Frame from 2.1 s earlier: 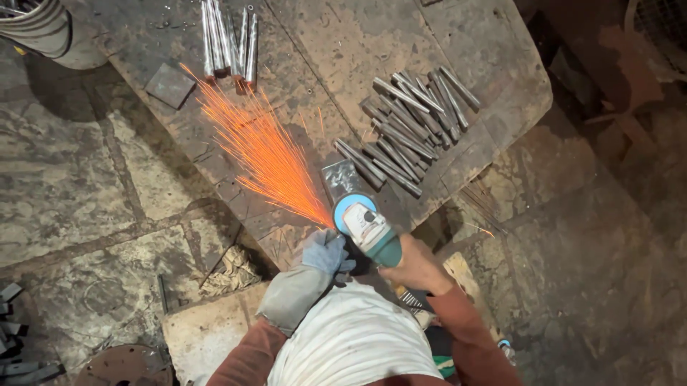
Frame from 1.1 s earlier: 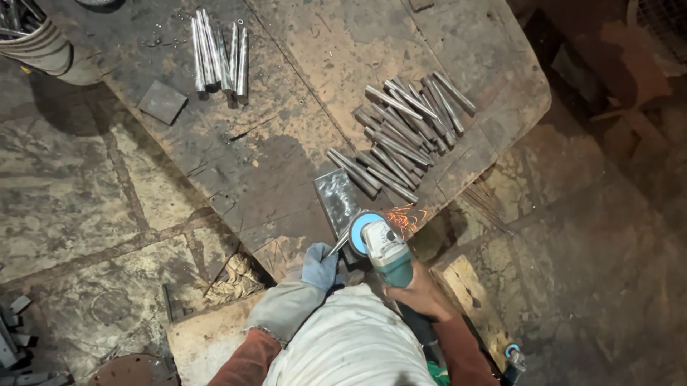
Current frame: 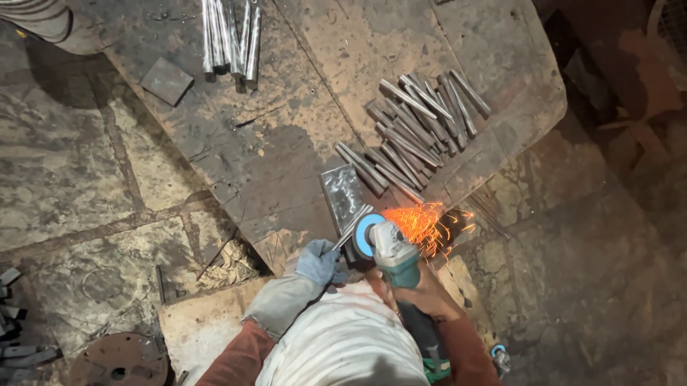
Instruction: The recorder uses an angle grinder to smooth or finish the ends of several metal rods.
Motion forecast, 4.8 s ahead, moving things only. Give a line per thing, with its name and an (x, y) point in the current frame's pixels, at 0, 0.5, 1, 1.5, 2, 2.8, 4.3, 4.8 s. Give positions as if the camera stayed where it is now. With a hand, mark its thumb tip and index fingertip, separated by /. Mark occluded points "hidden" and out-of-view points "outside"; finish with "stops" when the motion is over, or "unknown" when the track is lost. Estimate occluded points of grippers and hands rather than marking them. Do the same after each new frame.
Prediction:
teal angle grinder with blue disc: (400, 264) (401, 261) (400, 265) (402, 261) (409, 260) (405, 236) (422, 241) (418, 235)
right hand: (392, 293)/(390, 268) (393, 291)/(392, 263) (394, 295)/(390, 272) (393, 288)/(392, 269) (402, 287)/(399, 269) (397, 261)/(404, 238) (409, 266)/(416, 242) (406, 261)/(413, 234)

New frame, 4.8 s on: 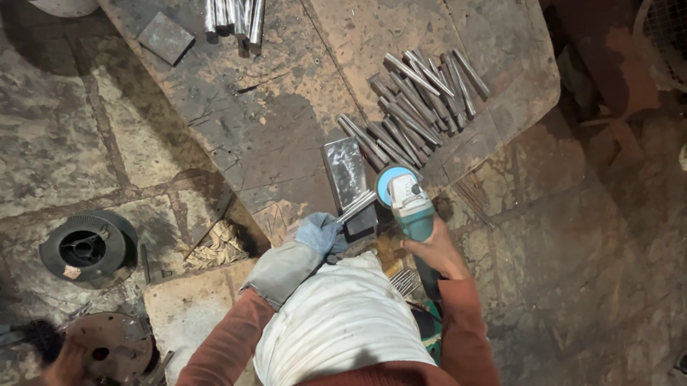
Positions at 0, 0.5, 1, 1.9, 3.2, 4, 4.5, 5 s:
teal angle grinder with blue disc: (415, 218) (405, 215) (392, 218) (431, 223) (343, 160) (374, 160) (380, 135) (383, 141)
shiny metal rod: (353, 210) (348, 211) (344, 213) (342, 201) (267, 168) (280, 166) (283, 169) (284, 173)
left hand: (339, 223)/(339, 228) (340, 220)/(339, 224) (337, 221)/(336, 226) (322, 214)/(329, 222) (266, 200)/(282, 195) (283, 191)/(294, 187) (285, 196)/(296, 194) (286, 200)/(296, 199)
right hand: (403, 242)/(410, 216) (395, 240)/(408, 213) (381, 241)/(390, 214) (412, 231)/(415, 227) (341, 187)/(344, 160) (365, 184)/(369, 160) (368, 155)/(379, 140) (369, 156)/(388, 139)

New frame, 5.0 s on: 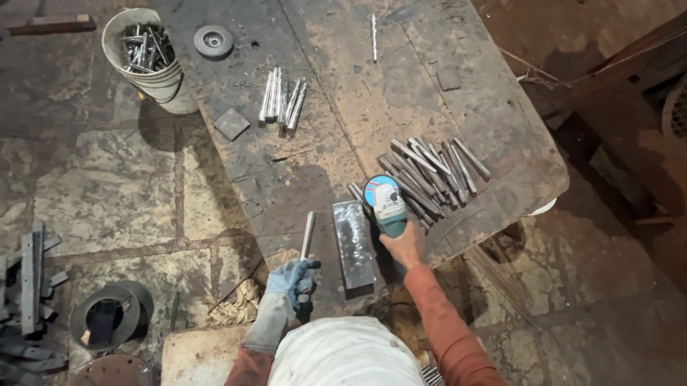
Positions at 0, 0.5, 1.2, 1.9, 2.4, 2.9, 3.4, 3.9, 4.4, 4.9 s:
teal angle grinder with blue disc: (393, 222) (385, 220) (369, 218) (369, 218) (369, 218) (369, 218) (369, 218) (376, 220) stops
shiny metal rod: (307, 239) (304, 241) (313, 267) (306, 267) (302, 268) (313, 275) (325, 281) (286, 234) (287, 226) (286, 228)
left hand: (305, 262)/(313, 264) (301, 263)/(305, 263) (288, 290)/(293, 288) (261, 266)/(274, 246) (254, 265)/(261, 253) (279, 274)/(289, 270) (299, 288)/(302, 296) (278, 250)/(290, 262) (281, 242)/(294, 254) (282, 243)/(293, 253)
right hand: (381, 234)/(400, 223) (377, 255)/(416, 239) (342, 261)/(345, 251) (336, 276)/(343, 266) (343, 280)/(341, 270) (343, 280)/(344, 272) (350, 276)/(349, 273) (368, 238)/(392, 220) stops

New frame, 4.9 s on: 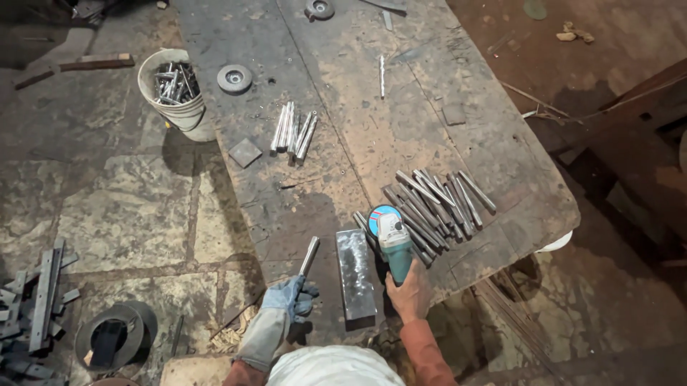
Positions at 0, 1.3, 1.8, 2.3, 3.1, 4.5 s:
left hand: (303, 275)/(313, 286) (298, 289)/(310, 299) (298, 284)/(314, 295) (299, 274)/(315, 284) (299, 274)/(307, 282) (313, 294)/(319, 270)
right hand: (388, 272)/(411, 260) (388, 266)/(413, 251) (389, 268)/(414, 252) (390, 267)/(414, 251) (383, 252)/(419, 235) (388, 247)/(419, 220)

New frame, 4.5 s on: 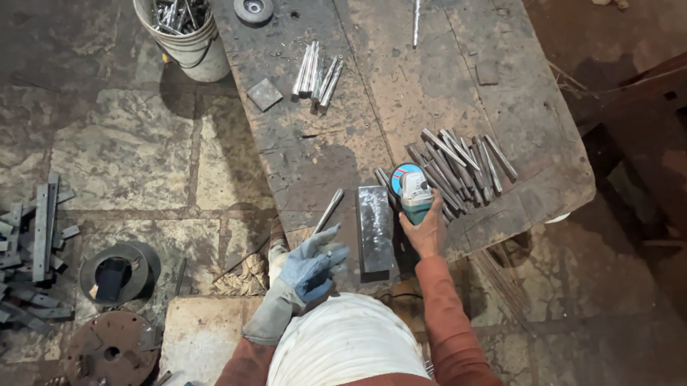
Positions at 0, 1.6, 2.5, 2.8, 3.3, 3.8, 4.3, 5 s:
teal angle grinder with blue disc: (418, 210) (401, 227) (382, 209) (377, 208) stops
left hand: (328, 255)/(332, 232) (416, 282)/(416, 256) (394, 231)/(404, 229) (397, 228)/(407, 225) (371, 225)/(383, 223) (354, 236)/(367, 234) (347, 252)/(360, 248) (344, 262)/(357, 256)
right hand: (401, 214)/(435, 188) (391, 236)/(428, 203) (372, 213)/(410, 182) (364, 216)/(405, 184) (363, 214)/(400, 181) (362, 214)/(400, 179) (362, 208)/(396, 182) (362, 210)/(394, 184)

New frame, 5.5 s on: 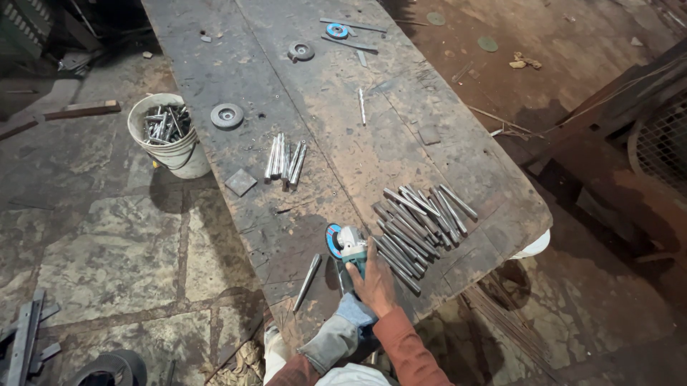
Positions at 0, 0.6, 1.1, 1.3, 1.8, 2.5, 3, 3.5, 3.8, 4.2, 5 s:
teal angle grinder with blue disc: (356, 265) (357, 265) (358, 266) (358, 265) (357, 264) (357, 264) (357, 265) (357, 266) (358, 266) (361, 267) (378, 272)
left hand: (341, 334)/(353, 326) (344, 339)/(355, 330) (346, 339)/(358, 330) (346, 340)/(358, 331) (348, 342)/(359, 332) (348, 343)/(359, 332) (347, 345)/(357, 333) (346, 347)/(356, 335) (346, 348)/(356, 335) (397, 305)/(403, 294) (398, 306)/(405, 292)
right hand: (349, 265)/(374, 237) (350, 267)/(375, 238) (350, 267)/(375, 238) (350, 267)/(375, 238) (349, 266)/(375, 236) (349, 266)/(375, 237) (349, 267)/(374, 238) (349, 268)/(375, 239) (352, 269)/(376, 239) (355, 270)/(379, 238) (372, 275)/(393, 244)

